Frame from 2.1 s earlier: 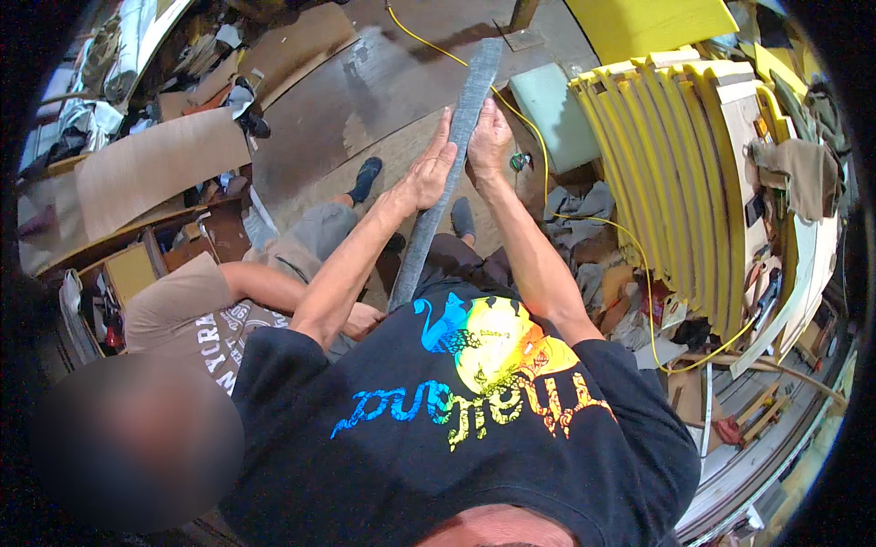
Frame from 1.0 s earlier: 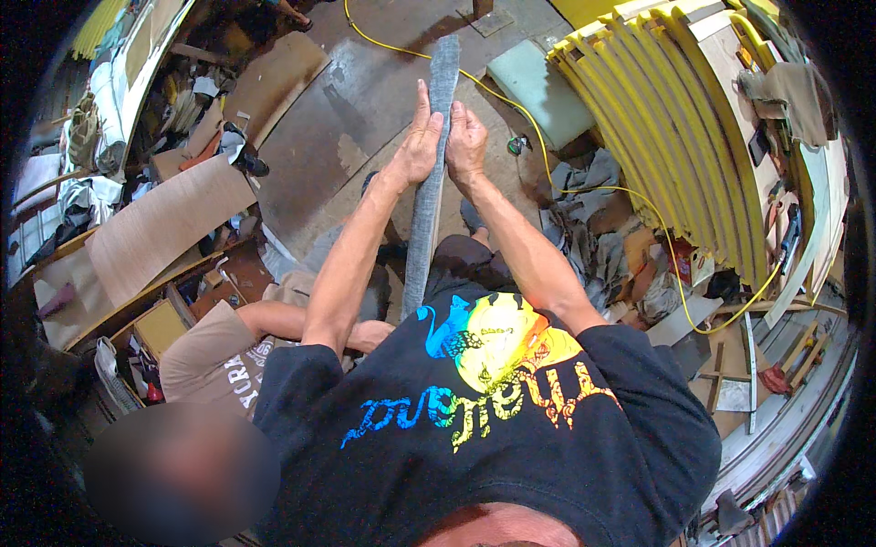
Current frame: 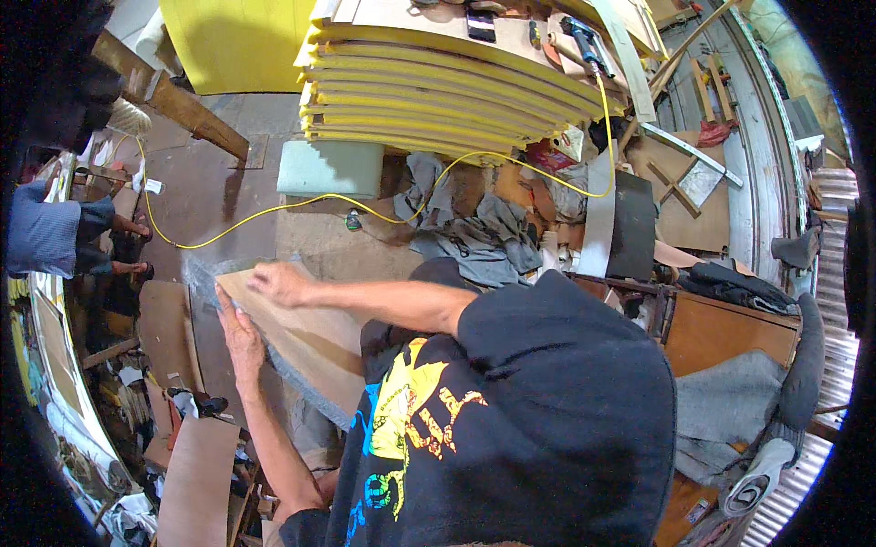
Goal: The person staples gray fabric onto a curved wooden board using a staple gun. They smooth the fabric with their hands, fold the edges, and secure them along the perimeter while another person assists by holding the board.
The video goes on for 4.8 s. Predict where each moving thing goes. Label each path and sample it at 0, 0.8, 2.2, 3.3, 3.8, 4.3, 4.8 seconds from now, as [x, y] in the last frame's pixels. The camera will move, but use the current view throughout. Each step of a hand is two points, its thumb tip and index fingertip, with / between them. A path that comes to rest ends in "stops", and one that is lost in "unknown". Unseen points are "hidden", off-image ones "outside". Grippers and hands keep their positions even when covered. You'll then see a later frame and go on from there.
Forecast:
wooden board covered in gray fabric: [301, 342] [316, 352] [305, 359] [302, 360] [300, 355] [301, 353] [306, 357]
blue pneumatic staple gun: [584, 42] [560, 25] [253, 300] [277, 316] [271, 304] [264, 309] [279, 326]
left hand: [239, 307]/[220, 282] [237, 332]/[204, 301] [239, 328]/[205, 292] [223, 355]/[247, 346] [253, 343]/[218, 325] [262, 346]/[218, 320] [267, 341]/[218, 317]
right hand: [250, 283]/[261, 283] [559, 34]/[576, 27] [273, 299]/[270, 291] [299, 329]/[300, 320] [291, 313]/[292, 304] [282, 311]/[280, 304] [295, 324]/[292, 315]

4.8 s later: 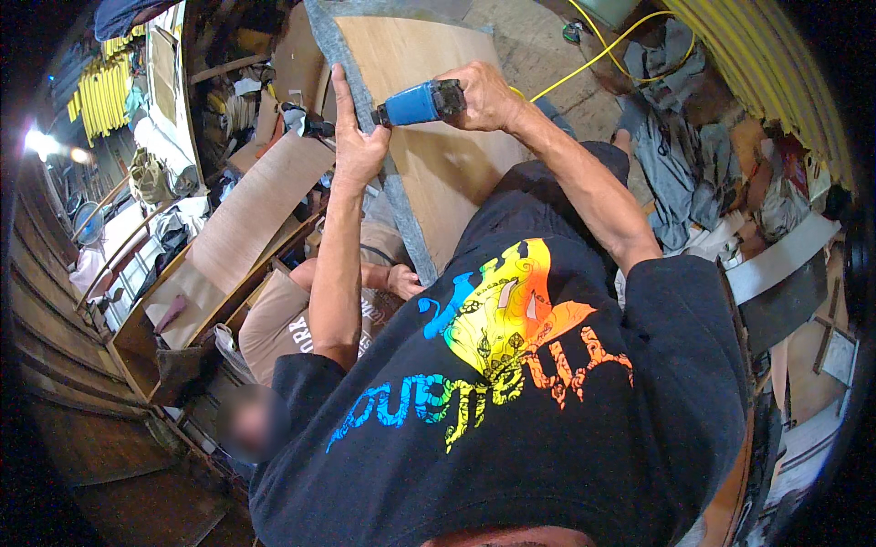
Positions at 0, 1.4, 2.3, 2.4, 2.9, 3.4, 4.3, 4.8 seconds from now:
wooden board covered in gray fabric: [431, 157] [433, 178] [432, 148] [428, 151] [414, 173] [438, 115] [446, 174] [445, 193]
blue pneumatic staple gun: [419, 104] [425, 138] [522, 158] [521, 191] [313, 286] outside hidden hidden
left hand: [392, 114]/[337, 64] [408, 143]/[347, 97] [434, 182]/[389, 150] [440, 188]/[395, 151] [427, 135]/[383, 115] [421, 95]/[392, 76] [405, 171]/[388, 187] [434, 192]/[405, 192]
right hand: [443, 109]/[446, 98] [457, 143]/[442, 124] [572, 127]/[571, 117] [607, 118]/[607, 116] [637, 75]/[642, 85] [721, 44]/[742, 44] unknown

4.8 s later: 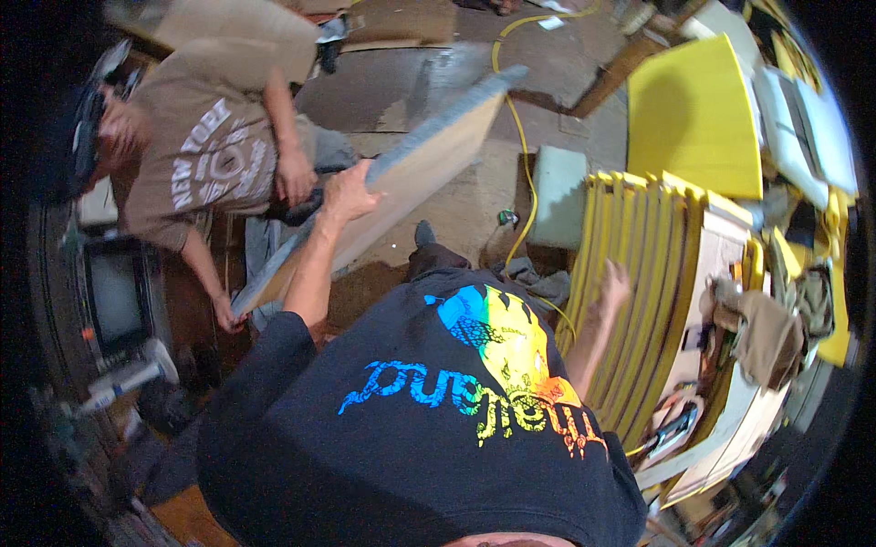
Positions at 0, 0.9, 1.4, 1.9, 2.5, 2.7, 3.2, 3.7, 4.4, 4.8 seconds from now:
wooden board covered in gray fabric: [383, 198] [432, 241] [423, 254] [418, 237] [401, 234] [381, 239] [361, 251] [356, 245] [384, 210] [389, 219]
left hand: [381, 190]/[366, 169] [351, 326]/[308, 331] [316, 334]/[319, 327] [316, 282]/[314, 272] [303, 237]/[312, 234] [335, 263]/[343, 269] [305, 287]/[318, 288] [286, 277]/[292, 283] [394, 243]/[372, 240] [395, 245]/[373, 242]
right hand: [610, 261]/[616, 260] [564, 144]/[558, 146] [568, 172]/[560, 172] [589, 201]/[580, 193] [570, 266]/[562, 258] [541, 293]/[534, 286] [483, 347]/[477, 354] [401, 365]/[400, 367] [467, 210]/[466, 203] [481, 143]/[486, 132]

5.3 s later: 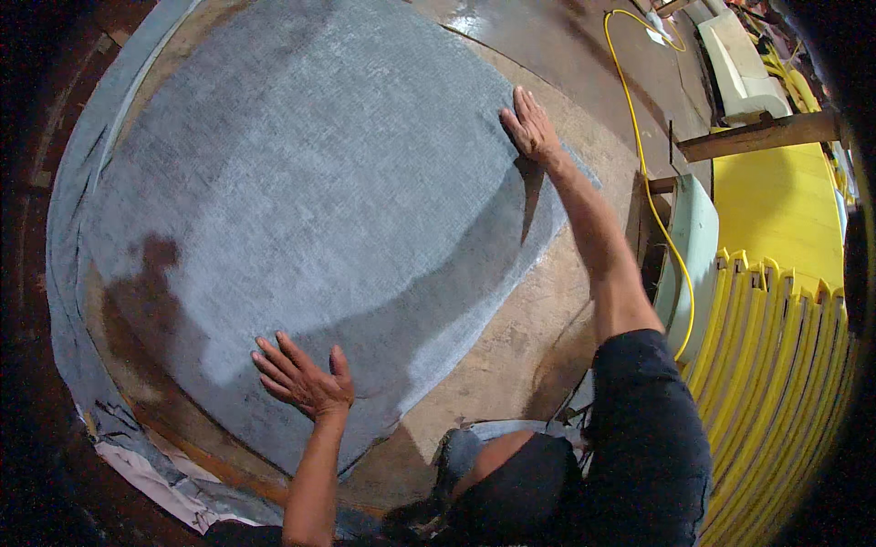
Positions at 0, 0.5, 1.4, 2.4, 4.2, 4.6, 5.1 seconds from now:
left hand: [334, 345]/[276, 334] [343, 347]/[285, 337] [234, 402]/[208, 395] [230, 428]/[211, 421] [296, 347]/[247, 347] [334, 284]/[283, 262] [338, 286]/[288, 264]
right hand: [501, 110]/[514, 87] [447, 128]/[458, 85] [336, 297]/[334, 243] [281, 410]/[258, 378] [498, 207]/[538, 176] [508, 110]/[533, 96] [484, 72]/[497, 59]

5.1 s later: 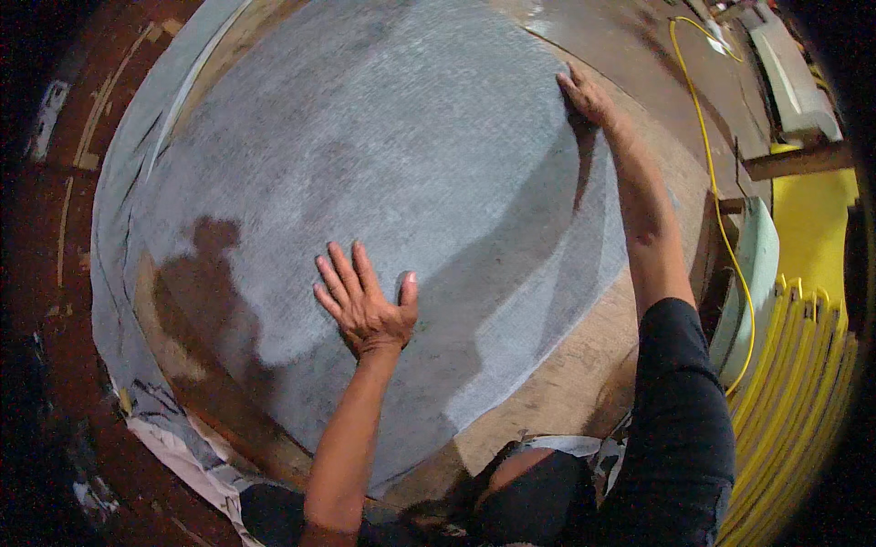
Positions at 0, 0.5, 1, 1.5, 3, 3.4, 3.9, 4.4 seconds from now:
left hand: [406, 276]/[353, 245] [411, 278]/[354, 250] [386, 277]/[337, 254] [208, 339]/[192, 341] [230, 345]/[213, 342] [228, 345]/[209, 342] [234, 344]/[215, 341] [220, 339]/[202, 339]
right hand: [560, 76]/[570, 65] [530, 77]/[530, 48] [383, 183]/[378, 131] [341, 184]/[319, 149] [251, 201]/[263, 154] [244, 211]/[282, 158] [215, 195]/[220, 141] [384, 237]/[442, 203]

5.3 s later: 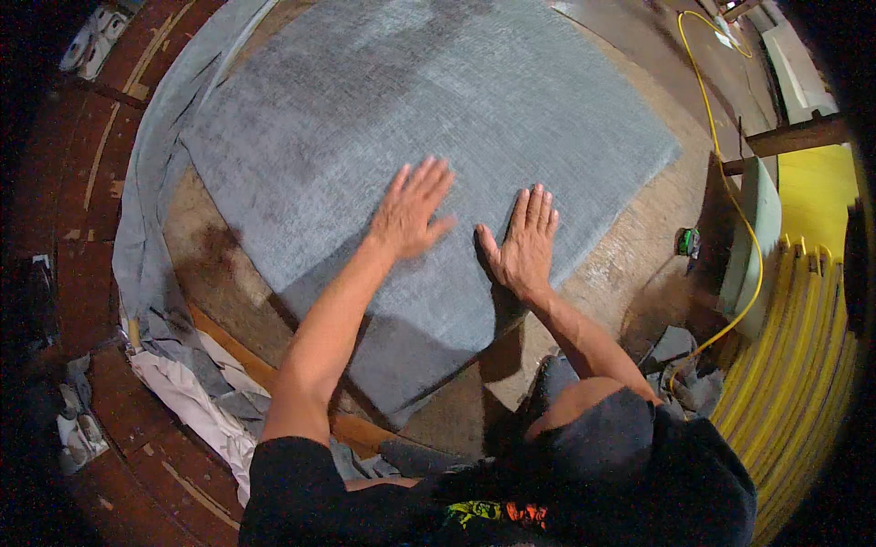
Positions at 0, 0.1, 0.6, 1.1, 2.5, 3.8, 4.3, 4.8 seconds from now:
wooden board covered in gray fabric: [418, 171] [418, 171] [418, 171] [418, 171] [418, 171] [405, 171] [404, 180] [402, 187]
left hand: [448, 218]/[444, 171] [441, 175]/[432, 132] [396, 96]/[376, 65] [381, 86]/[354, 57] [467, 375]/[464, 324] [311, 381]/[309, 404] [318, 356]/[313, 402] [321, 370]/[316, 393]
right hand: [484, 228]/[531, 192] [484, 231]/[529, 195] [402, 201]/[422, 147] [481, 264]/[512, 209] [617, 135]/[648, 132] [628, 236]/[645, 239] [579, 138]/[615, 132] [614, 214]/[636, 170]

